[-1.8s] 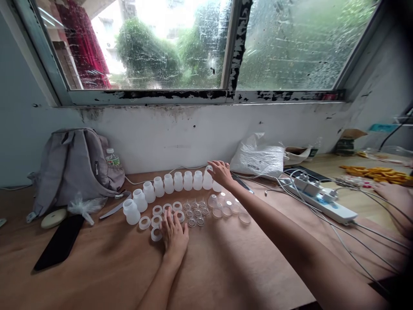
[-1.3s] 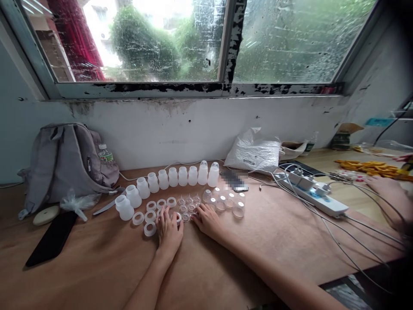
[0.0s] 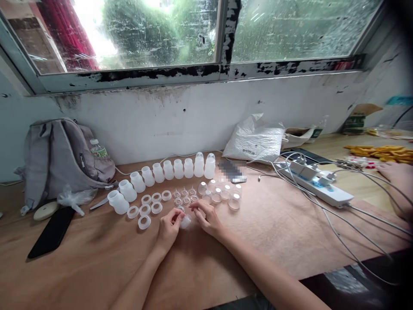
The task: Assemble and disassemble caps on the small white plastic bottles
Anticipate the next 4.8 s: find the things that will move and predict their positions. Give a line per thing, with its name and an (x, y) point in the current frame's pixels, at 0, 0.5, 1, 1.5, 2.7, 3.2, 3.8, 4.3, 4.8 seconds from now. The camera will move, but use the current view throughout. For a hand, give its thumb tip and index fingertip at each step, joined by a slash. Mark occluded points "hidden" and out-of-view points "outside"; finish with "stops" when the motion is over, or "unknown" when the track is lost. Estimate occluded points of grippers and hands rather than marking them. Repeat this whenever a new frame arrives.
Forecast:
white plastic bottle: (188, 169) (188, 169) (188, 169) (188, 169) (188, 169) (188, 171) (192, 213) (190, 210) (193, 209)
white screw ring: (185, 222) (183, 222) (186, 219) (186, 218) (176, 208) (172, 207) (168, 208) (177, 208) (181, 208)
clear silicone nipple: (191, 214) (186, 218) (188, 217) (187, 217) (175, 201) (175, 206) (164, 207) (172, 208) (176, 208)
left hand: (183, 214)/(185, 218) (179, 210)/(183, 212) (186, 227)/(189, 214) (184, 223)/(188, 215) (171, 208)/(172, 203) (169, 205)/(173, 202) (165, 202)/(166, 206) (178, 202)/(176, 207) (178, 200)/(176, 211)
right hand: (196, 209)/(190, 210) (188, 219)/(187, 217) (191, 216)/(192, 214) (190, 217)/(193, 216) (190, 183)/(185, 174) (189, 167)/(188, 166) (191, 213)/(195, 197) (194, 214)/(187, 198) (197, 213)/(190, 201)

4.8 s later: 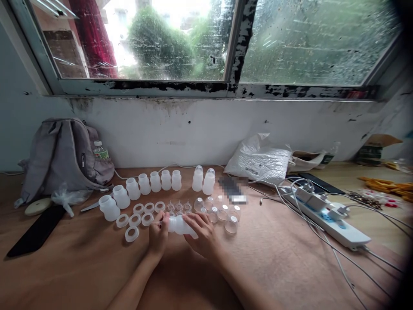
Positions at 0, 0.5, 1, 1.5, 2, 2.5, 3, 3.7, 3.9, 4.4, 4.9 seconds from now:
white plastic bottle: (185, 226) (185, 226) (186, 225) (183, 231) (180, 248) (180, 248) (177, 238) (188, 244) stops
white screw ring: (172, 224) (173, 218) (177, 215) (175, 217) (170, 230) (170, 229) (172, 216) (193, 227) stops
clear silicone nipple: (165, 223) (168, 213) (172, 210) (171, 210) (165, 223) (165, 221) (170, 207) (195, 218) stops
clear dome cap: (201, 216) (201, 216) (201, 216) (201, 216) (201, 216) (201, 216) (202, 214) (199, 208) (198, 210) (196, 218) (194, 219)
left hand: (169, 215)/(166, 226) (168, 210)/(169, 201) (171, 211)/(170, 203) (172, 212)/(173, 203) (173, 220)/(172, 218) (175, 219)/(174, 216) (175, 216)/(179, 217) (201, 246)/(197, 233) (201, 246)/(197, 233) (200, 246)/(198, 234) (199, 244)/(194, 235)
right hand: (188, 232)/(181, 217) (180, 235)/(181, 220) (181, 232)/(180, 217) (180, 235)/(177, 223) (176, 241)/(178, 234) (174, 242)/(179, 233) (201, 215)/(199, 206) (207, 207)/(206, 204) (203, 210)/(201, 208) (201, 212)/(200, 214) (197, 213)/(195, 212)

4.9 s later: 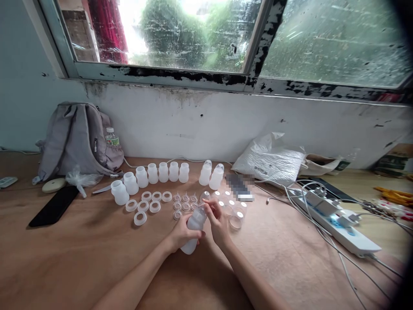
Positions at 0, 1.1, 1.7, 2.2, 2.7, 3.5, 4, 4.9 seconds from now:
white plastic bottle: (192, 234) (194, 174) stops
white screw ring: (198, 218) (198, 165) stops
white screw ring: (167, 196) (167, 196) (167, 196) (165, 193) (165, 194) (190, 220) (190, 215) (192, 215)
clear silicone nipple: (201, 211) (200, 161) hidden hidden (197, 160) stops
clear silicone nipple: (177, 214) (177, 214) (177, 214) (177, 214) (180, 216) (192, 218) (191, 214) (193, 215)
clear dome cap: (201, 211) (201, 161) (198, 162) stops
left hand: (205, 234)/(201, 225) (165, 203)/(167, 196) (166, 202)/(168, 199) (165, 198)/(166, 194) (169, 196)/(168, 194) (195, 226)/(195, 212) (193, 222)/(195, 210) (196, 221)/(194, 209)
right hand: (206, 205)/(203, 204) (196, 162)/(195, 158) (196, 163)/(196, 159) (191, 169)/(189, 166) (182, 217)/(182, 214) (202, 215)/(197, 209) (197, 209)/(196, 214) (197, 207)/(198, 221)

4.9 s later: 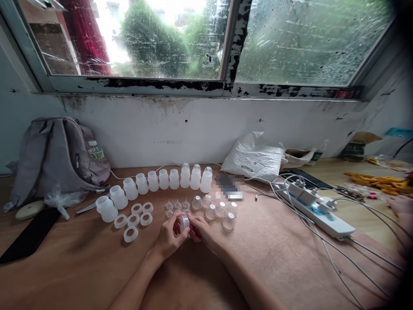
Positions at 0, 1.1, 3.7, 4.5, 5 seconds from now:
left hand: (188, 229)/(186, 217) (182, 216)/(181, 219) unknown
right hand: (188, 214)/(190, 228) (190, 210)/(188, 215) (182, 224)/(188, 235) (181, 230)/(185, 239) (180, 228)/(180, 232)

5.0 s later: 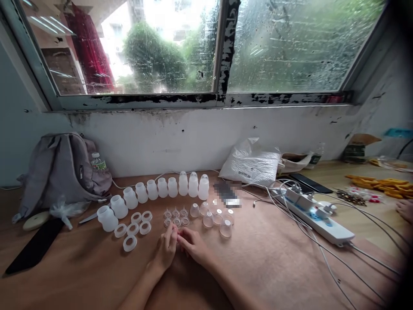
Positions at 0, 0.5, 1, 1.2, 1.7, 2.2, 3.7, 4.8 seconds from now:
white plastic bottle: (172, 188) (172, 188) (172, 188) (172, 188) (175, 189) (166, 237) (174, 240) (174, 242)
white screw ring: (177, 236) (177, 233) (176, 234) (179, 224) (185, 220) (184, 221) (186, 232) (185, 234)
clear silicone nipple: (177, 234) (176, 232) (176, 231) (179, 217) (184, 213) (184, 213) (191, 230) (190, 231)
left hand: (176, 229)/(179, 235) (174, 227)/(178, 232) (177, 230)/(176, 224) (171, 207)/(170, 199) (174, 186)/(174, 186) (168, 233)/(168, 227) (178, 245)/(177, 226) (179, 249)/(179, 228)
right hand: (177, 236)/(177, 240) (178, 235)/(177, 241) (182, 235)/(179, 232) (186, 228)/(184, 225) (190, 224)/(189, 222) (191, 220)/(191, 221) (193, 222)/(197, 231) (192, 225)/(200, 235)

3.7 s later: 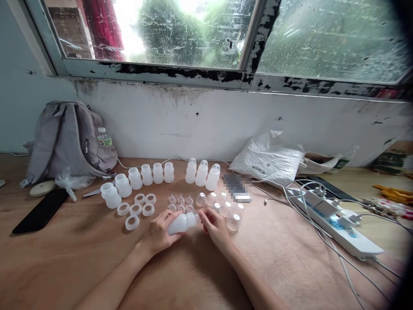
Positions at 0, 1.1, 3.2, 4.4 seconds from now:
white plastic bottle: (177, 226) (177, 228) (177, 226) (185, 221)
white screw ring: (191, 220) (191, 222) (190, 219) (195, 212)
clear silicone nipple: (197, 219) (196, 220) (196, 216) (200, 208)
right hand: (200, 212)/(203, 221) (199, 215)/(206, 225) (204, 213)/(201, 211) (207, 211)/(202, 202)

